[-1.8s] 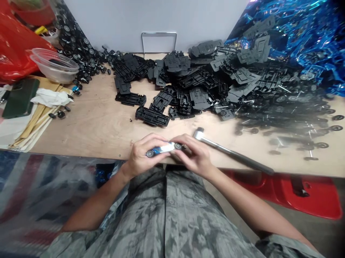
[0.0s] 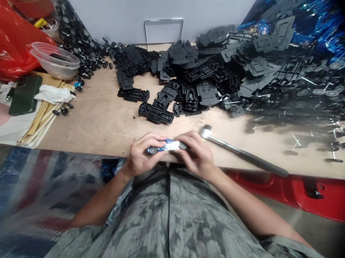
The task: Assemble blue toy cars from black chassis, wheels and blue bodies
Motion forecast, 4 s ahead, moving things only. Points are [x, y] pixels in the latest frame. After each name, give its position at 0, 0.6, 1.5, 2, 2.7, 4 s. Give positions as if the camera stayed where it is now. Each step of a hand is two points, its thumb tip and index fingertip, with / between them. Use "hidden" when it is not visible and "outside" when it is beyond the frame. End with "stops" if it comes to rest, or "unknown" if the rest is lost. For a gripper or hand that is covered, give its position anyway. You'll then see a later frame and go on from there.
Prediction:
blue toy car with black chassis: [167, 147] [172, 141] [177, 141] [177, 142] [175, 146] [183, 154]
small mallet with yellow tip and black grip: [243, 153] [243, 153] [240, 169] [218, 159] [213, 171] [244, 146]
left hand: [166, 152]/[166, 146] [171, 151]/[181, 137] [176, 152]/[174, 138] [176, 152]/[174, 139] [177, 153]/[173, 140] [185, 161]/[184, 148]
right hand: [177, 149]/[173, 140] [182, 136]/[181, 136] [229, 184]/[236, 170] [219, 176]/[220, 160] [222, 186]/[229, 174] [247, 156]/[246, 141]

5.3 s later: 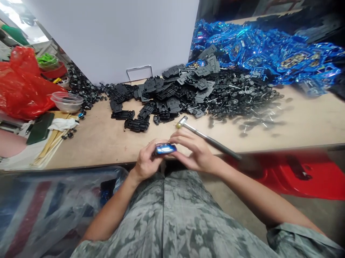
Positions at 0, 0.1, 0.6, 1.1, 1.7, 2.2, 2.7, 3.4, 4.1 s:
blue toy car with black chassis: [164, 150] [164, 150] [165, 151] [168, 153] [160, 129] [176, 144] [178, 147] [178, 149] [173, 139]
left hand: [166, 154]/[168, 143] [165, 155]/[167, 144] [164, 155]/[168, 145] [170, 158]/[174, 148] [146, 127]/[157, 122] [168, 147]/[170, 137] [176, 154]/[177, 142] [174, 153]/[182, 145] [167, 137]/[164, 123]
right hand: [171, 152]/[166, 146] [171, 153]/[165, 147] [172, 155]/[166, 149] [171, 158]/[167, 152] [165, 152]/[159, 146] [187, 144]/[182, 133] [188, 150]/[188, 140] [185, 151]/[180, 146] [179, 141]/[180, 137]

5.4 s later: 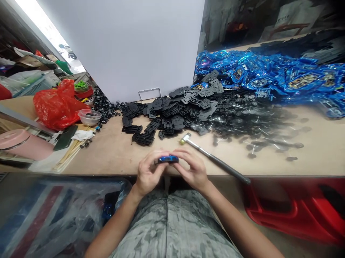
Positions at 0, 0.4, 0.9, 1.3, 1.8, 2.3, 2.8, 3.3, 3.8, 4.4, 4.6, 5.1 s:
small mallet with yellow tip and black grip: [216, 159] [216, 159] [216, 159] [216, 159] [216, 159] [216, 159] [216, 159] [216, 159] [216, 159] [216, 159] [215, 158] [204, 164]
left hand: [166, 163]/[169, 156] [165, 162]/[167, 156] [167, 164]/[166, 158] [166, 159]/[168, 154] [167, 164]/[169, 158] [168, 164]/[167, 157] [168, 163]/[166, 156] [165, 162]/[175, 157] [165, 158]/[173, 155] [169, 157]/[173, 150] [168, 159]/[170, 150] [166, 166]/[164, 153]
right hand: [173, 161]/[170, 155] [172, 164]/[170, 156] [173, 164]/[169, 157] [171, 160]/[168, 154] [173, 164]/[168, 158] [173, 163]/[169, 155] [172, 160]/[167, 156] [173, 167]/[168, 160] [173, 160]/[170, 156] [178, 155]/[176, 153] [207, 159]/[211, 155] [212, 181]/[206, 171]

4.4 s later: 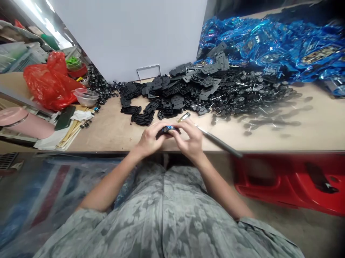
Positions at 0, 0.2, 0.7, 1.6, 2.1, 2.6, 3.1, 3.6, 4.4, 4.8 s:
blue toy car with black chassis: [167, 130] [160, 136] [162, 134] [160, 134] [161, 134] [160, 133] [161, 134] [165, 135] [174, 129] [172, 130]
small mallet with yellow tip and black grip: [213, 137] [212, 135] [201, 141] [188, 150] [188, 146] [190, 144] [188, 150] [211, 135] [204, 134] [204, 134]
left hand: [168, 132]/[172, 127] [166, 136]/[169, 128] [165, 142]/[163, 131] [166, 141]/[160, 134] [166, 141]/[159, 134] [166, 141]/[159, 134] [167, 142]/[160, 134] [172, 141]/[167, 129] [171, 119]/[173, 116] [168, 123]/[167, 116]
right hand: [177, 129]/[175, 128] [205, 135]/[208, 132] [208, 154]/[202, 146] [200, 166]/[195, 151] [199, 159]/[194, 145] [199, 155]/[194, 142] [202, 165]/[196, 150] [216, 146]/[211, 133] [185, 152]/[180, 145] [183, 151]/[179, 146]

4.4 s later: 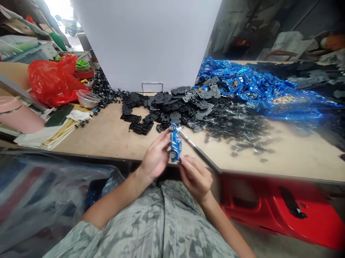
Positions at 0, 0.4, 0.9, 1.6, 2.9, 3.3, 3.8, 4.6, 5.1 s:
blue toy car with black chassis: [175, 143] [173, 143] [173, 140] [168, 145] [131, 150] [100, 125] [105, 112] [153, 155] [169, 147]
left hand: [173, 133]/[175, 130] [170, 136]/[168, 130] [163, 136]/[162, 133] [147, 125]/[155, 123] [61, 157]/[82, 138] [52, 165]/[71, 152] [116, 113]/[111, 109] [145, 148]/[144, 142] [158, 135]/[168, 130]
right hand: [182, 166]/[179, 158] [180, 164]/[178, 159] [181, 156]/[180, 153] [175, 161]/[172, 160] [140, 161]/[141, 161] [126, 156]/[123, 149] [146, 166]/[142, 162] [160, 146]/[159, 145] [183, 134]/[168, 135]

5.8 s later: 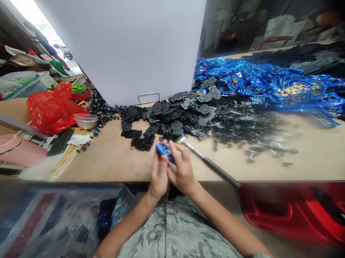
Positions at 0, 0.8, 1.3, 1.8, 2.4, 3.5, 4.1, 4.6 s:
blue toy car with black chassis: [165, 151] [168, 173] [172, 163] [160, 162] [158, 167] [158, 166] [156, 167] hidden
small mallet with yellow tip and black grip: [210, 162] [210, 162] [210, 162] [210, 162] [208, 161] [195, 185] [193, 177] [197, 165]
left hand: [161, 155]/[162, 141] [168, 180]/[168, 168] [170, 178]/[164, 156] [152, 164]/[150, 152] [159, 163]/[158, 160] [157, 161]/[157, 158] [156, 161]/[156, 159] [74, 225]/[72, 232]
right hand: [167, 161]/[171, 142] [178, 177]/[171, 167] [171, 174]/[171, 164] [175, 170]/[174, 157] [205, 163]/[209, 162] [204, 199]/[193, 182] [203, 190]/[191, 174] [163, 157]/[153, 153]

